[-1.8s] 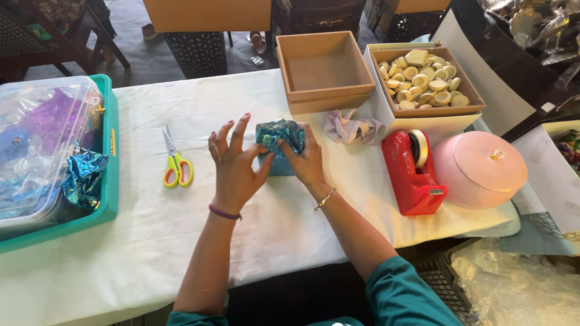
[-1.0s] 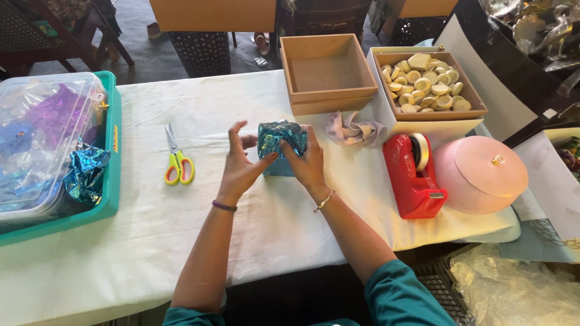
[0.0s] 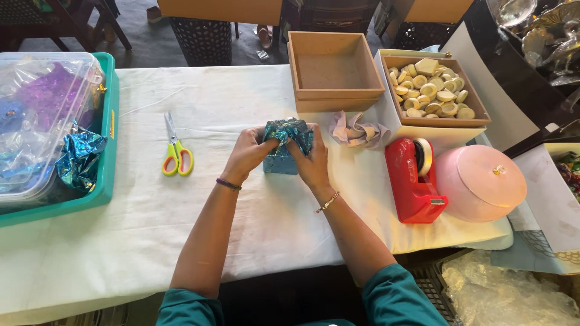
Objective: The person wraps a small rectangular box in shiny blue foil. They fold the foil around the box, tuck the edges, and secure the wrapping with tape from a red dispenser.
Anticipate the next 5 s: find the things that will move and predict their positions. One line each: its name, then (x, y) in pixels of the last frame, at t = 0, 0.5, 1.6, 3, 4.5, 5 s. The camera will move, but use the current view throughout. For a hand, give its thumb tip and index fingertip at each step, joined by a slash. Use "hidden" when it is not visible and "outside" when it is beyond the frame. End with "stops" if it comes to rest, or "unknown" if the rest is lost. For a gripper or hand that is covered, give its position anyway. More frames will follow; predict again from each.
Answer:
left hand: (278, 141)/(284, 139) (280, 141)/(284, 134) (279, 136)/(283, 130) (280, 136)/(280, 125) (276, 143)/(266, 111) (269, 142)/(263, 107)
right hand: (287, 138)/(297, 128) (288, 140)/(297, 129) (284, 140)/(296, 127) (285, 139)/(285, 132) stops

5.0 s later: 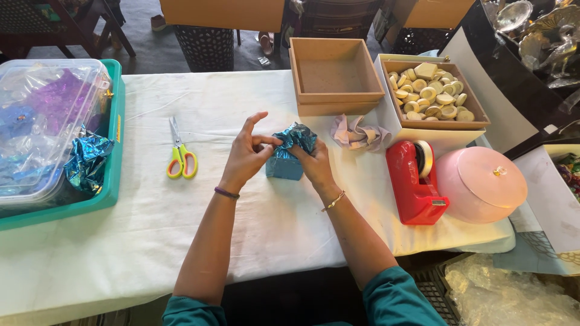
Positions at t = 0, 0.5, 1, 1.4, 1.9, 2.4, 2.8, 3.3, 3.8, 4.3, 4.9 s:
left hand: (270, 146)/(265, 113) (282, 148)/(275, 123) (282, 147)/(280, 130) (281, 146)/(279, 129) (283, 146)/(280, 129) (283, 148)/(282, 129) (283, 151)/(283, 144) (277, 164)/(283, 147) (273, 148)/(278, 140) (278, 165)/(282, 152) (274, 160)/(279, 160)
right hand: (290, 145)/(288, 140) (291, 145)/(289, 140) (298, 136)/(298, 112) (289, 126)/(284, 126) (297, 145)/(303, 142) (293, 151)/(300, 124) (296, 150)/(293, 141) (295, 161)/(296, 154) stops

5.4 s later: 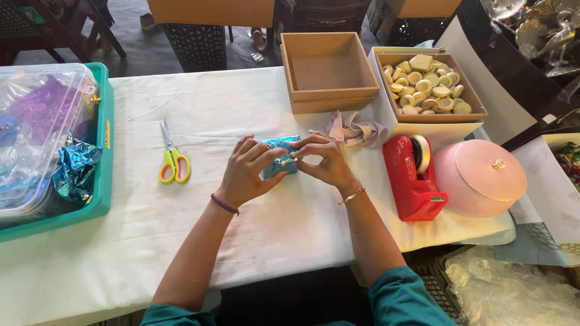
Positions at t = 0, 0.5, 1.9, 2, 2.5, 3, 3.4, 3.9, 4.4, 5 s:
small box wrapped in shiny blue foil: (280, 157) (281, 155) (280, 151) (281, 152) (280, 152) (280, 153) (278, 154) (265, 144) (276, 141) (279, 154)
left hand: (282, 171)/(281, 154) (281, 163)/(288, 158) (279, 168)/(281, 161) (280, 156)/(273, 142) (283, 155)/(278, 132) (280, 162)/(280, 132) (281, 159)/(270, 129) (277, 158)/(267, 135) (298, 175)/(303, 154) (272, 178)/(254, 135)
right hand: (295, 164)/(294, 156) (294, 158)/(295, 153) (287, 155)/(294, 148) (287, 155)/(294, 149) (293, 157)/(292, 149) (294, 158)/(293, 149) (294, 155)/(293, 149) (304, 141)/(298, 138) (303, 139)/(298, 144) (301, 142)/(293, 146)

